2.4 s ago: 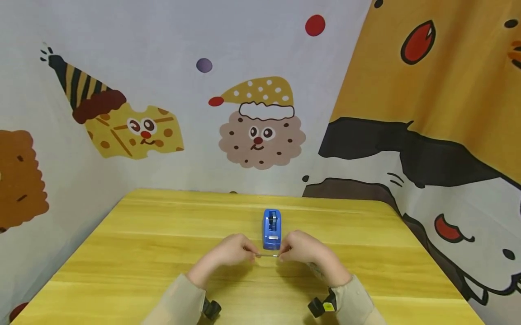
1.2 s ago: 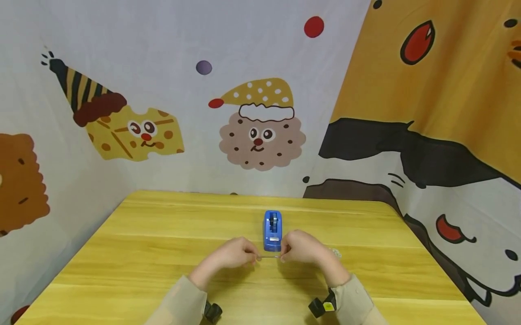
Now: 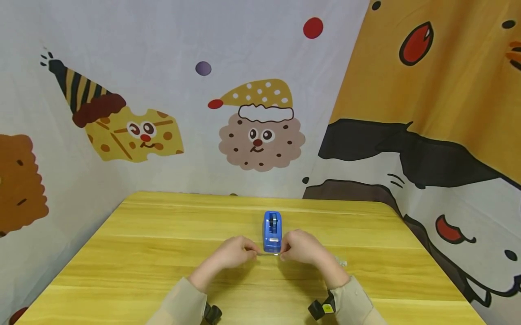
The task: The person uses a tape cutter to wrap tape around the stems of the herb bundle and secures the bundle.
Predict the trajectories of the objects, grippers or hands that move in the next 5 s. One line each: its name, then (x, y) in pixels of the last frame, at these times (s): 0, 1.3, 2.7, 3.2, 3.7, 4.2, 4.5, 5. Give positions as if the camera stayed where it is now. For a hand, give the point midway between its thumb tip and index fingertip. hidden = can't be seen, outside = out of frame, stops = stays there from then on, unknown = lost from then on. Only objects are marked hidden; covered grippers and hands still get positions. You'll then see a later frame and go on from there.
dried herb bundle: (293, 256) (291, 250) (291, 252) (289, 247) stops

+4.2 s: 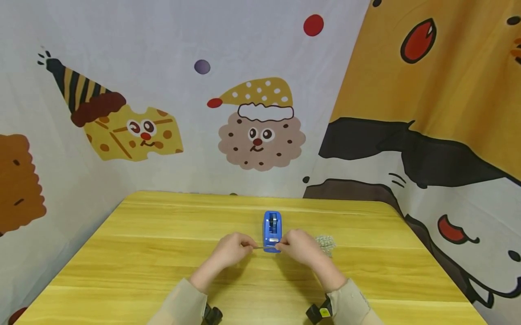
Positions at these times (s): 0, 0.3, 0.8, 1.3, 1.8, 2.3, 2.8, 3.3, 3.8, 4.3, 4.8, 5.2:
left hand: (256, 250) (255, 249) (256, 248) (255, 248) (252, 250) (260, 229) (270, 219) stops

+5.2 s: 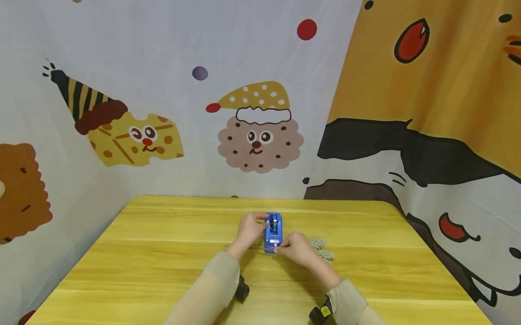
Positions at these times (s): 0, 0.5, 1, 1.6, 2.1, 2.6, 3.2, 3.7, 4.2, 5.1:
dried herb bundle: (288, 249) (288, 250) (289, 251) (295, 240) stops
left hand: (270, 221) (269, 221) (271, 221) (265, 232) (263, 240) (261, 238) stops
right hand: (277, 254) (276, 254) (278, 255) (285, 244) (285, 242) (286, 239) (281, 239) (283, 242) (280, 242) (281, 236)

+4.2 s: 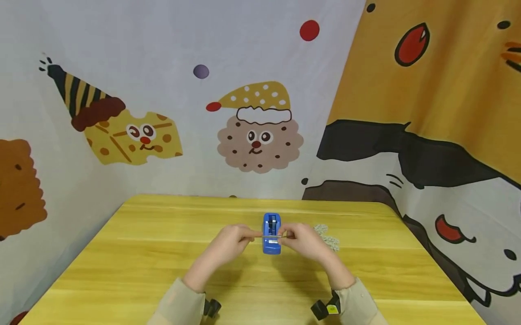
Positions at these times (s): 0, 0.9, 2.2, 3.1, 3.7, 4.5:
dried herb bundle: (291, 237) (292, 238) (291, 238) (295, 247) (293, 260) (292, 270)
left hand: (259, 237) (258, 237) (257, 238) (242, 252) (238, 262) (239, 273)
right hand: (279, 242) (281, 236) (280, 239) (290, 249) (288, 262) (288, 274)

